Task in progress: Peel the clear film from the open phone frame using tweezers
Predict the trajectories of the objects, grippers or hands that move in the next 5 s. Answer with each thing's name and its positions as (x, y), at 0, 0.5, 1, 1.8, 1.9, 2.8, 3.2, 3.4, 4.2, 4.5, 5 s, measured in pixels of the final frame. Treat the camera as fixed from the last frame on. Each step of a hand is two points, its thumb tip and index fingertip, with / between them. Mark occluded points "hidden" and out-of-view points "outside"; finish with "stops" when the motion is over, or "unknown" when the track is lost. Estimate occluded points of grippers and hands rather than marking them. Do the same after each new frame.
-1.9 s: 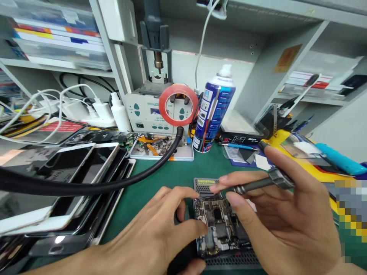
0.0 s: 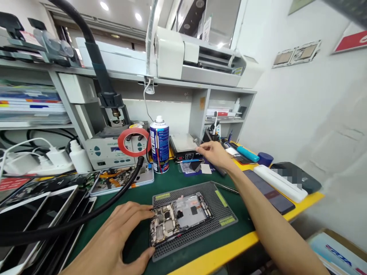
dark precision screwdriver: (204, 148) (234, 123) (217, 128) hidden hidden hidden hidden hidden hidden hidden hidden
metal tweezers: (227, 188) (227, 188) (227, 188) (227, 188) (223, 187) (174, 181) (178, 183) (179, 184) (192, 161) (195, 175) (194, 177)
left hand: (147, 242)/(156, 214) (143, 242)/(154, 216) (143, 241)/(154, 216) (149, 243)/(154, 215) (149, 243)/(155, 215) (148, 248)/(155, 219) (148, 248)/(156, 214) (147, 249)/(156, 215) (144, 251)/(151, 215) (142, 245)/(151, 208) (143, 241)/(155, 208)
right hand: (196, 149)/(201, 154) (226, 124)/(227, 125) (213, 124)/(215, 123) (228, 171)/(232, 170) unknown

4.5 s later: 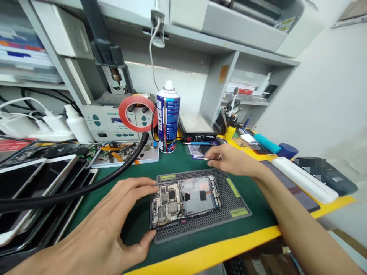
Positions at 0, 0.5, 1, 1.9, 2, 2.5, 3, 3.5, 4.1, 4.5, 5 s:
open phone frame: (185, 200) (191, 201) (196, 164) (187, 165) (186, 164) (179, 161) (179, 160) (174, 158) (179, 159) stops
clear plastic film: (196, 195) (202, 198) (204, 175) (194, 171) (194, 170) (188, 169) (188, 170) (184, 167) (187, 168) (189, 169) (190, 172)
left hand: (144, 224)/(155, 189) (144, 222)/(160, 191) (178, 185)/(172, 169) (192, 181)/(193, 172) (190, 179)/(192, 168) (185, 171)/(186, 157) (183, 173)/(186, 161) (181, 168)/(181, 157) (183, 174)/(183, 160) (184, 175)/(185, 163) (185, 172)/(187, 161)
right hand: (209, 163)/(207, 163) (214, 201)/(192, 184) (206, 177)/(201, 162) (195, 181)/(192, 165) (192, 179)/(189, 164) (195, 164)/(193, 160) (192, 161)/(195, 166) (193, 166)/(194, 167) (195, 166)/(193, 164) (192, 166)/(194, 171) (190, 166)/(194, 172)

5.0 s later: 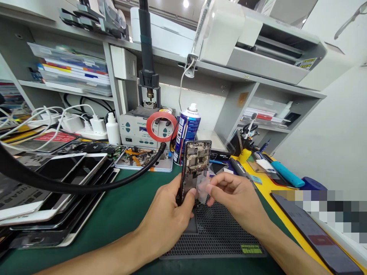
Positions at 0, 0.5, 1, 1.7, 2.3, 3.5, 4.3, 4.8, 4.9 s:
open phone frame: (195, 174) (196, 173) (196, 174) (199, 176) (208, 176) (203, 173) (206, 176) stops
left hand: (198, 188)/(200, 177) (200, 186)/(205, 176) (204, 198)/(205, 178) (201, 191)/(208, 179) (208, 190)/(218, 181) (210, 193)/(216, 185) (210, 205)/(220, 191) (210, 211)/(218, 193) (212, 213)/(219, 186)
right hand: (204, 184)/(207, 190) (208, 185)/(203, 184) (212, 188)/(205, 185) (212, 189)/(204, 188) (205, 181)/(205, 186) (203, 193)/(205, 198) (206, 185)/(208, 189) (206, 181)/(206, 186) (208, 176)/(205, 180)

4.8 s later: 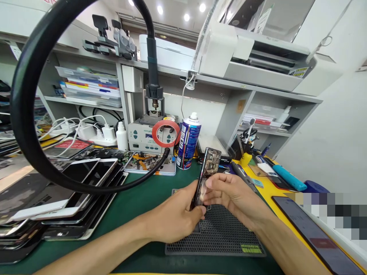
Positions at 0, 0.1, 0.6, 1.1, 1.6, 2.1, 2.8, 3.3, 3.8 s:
open phone frame: (206, 180) (205, 178) (206, 181) (202, 176) (181, 159) (181, 168) (193, 189) (196, 190) (197, 191)
metal tweezers: hidden hidden hidden (230, 184) (214, 181) (243, 167) (228, 197) (228, 184) (224, 183)
clear plastic film: (203, 191) (201, 190) (202, 188) (200, 182) (179, 165) (179, 174) (190, 197) (192, 200) (193, 201)
left hand: (210, 209)/(217, 194) (212, 211)/(218, 187) (207, 205)/(218, 179) (202, 196)/(209, 176) (184, 169)/(184, 155) (166, 149)/(197, 162) (185, 167)/(214, 186) (187, 170)/(214, 192) (190, 176)/(214, 191)
right hand: (205, 182)/(206, 187) (208, 178)/(205, 182) (218, 181)/(206, 173) (238, 159)/(234, 159) (218, 183)/(222, 184) (240, 168)/(239, 166) (212, 197)/(209, 199) (218, 186)/(221, 188) (218, 184)/(219, 184)

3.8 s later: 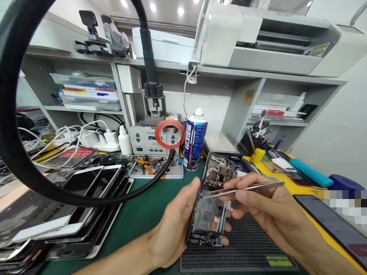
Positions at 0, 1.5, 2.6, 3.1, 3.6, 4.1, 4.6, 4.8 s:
open phone frame: (211, 199) (210, 186) (213, 190) stops
metal tweezers: (245, 190) (250, 192) (258, 193) (258, 193) (260, 195) stops
clear plastic film: (208, 212) (211, 201) (217, 202) stops
left hand: (202, 183)/(231, 198) (213, 193)/(217, 192) (215, 194)/(220, 197) (217, 196)/(221, 198) (217, 197)/(222, 199) (217, 198)/(223, 201) (217, 196)/(220, 202) (217, 197)/(219, 207)
right hand: (237, 191)/(238, 191) (238, 189)/(238, 191) (240, 193)/(241, 193) (242, 196)/(240, 194) (242, 195)/(241, 194) (242, 193)/(243, 195) (244, 194)/(242, 197) (243, 197)/(243, 197)

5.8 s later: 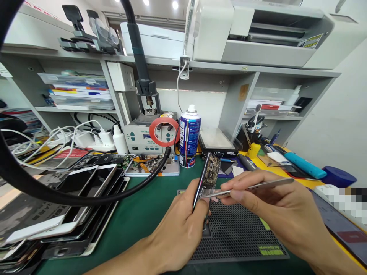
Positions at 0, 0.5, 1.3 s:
open phone frame: (207, 187) (206, 187) (205, 201)
metal tweezers: (248, 189) (252, 188) (253, 199)
clear plastic film: (209, 197) (207, 197) (203, 210)
left hand: (209, 191)/(214, 197) (208, 189)/(212, 196) (186, 172)/(228, 195)
right hand: (232, 195)/(232, 193) (236, 191)/(236, 190) (230, 201)/(228, 204)

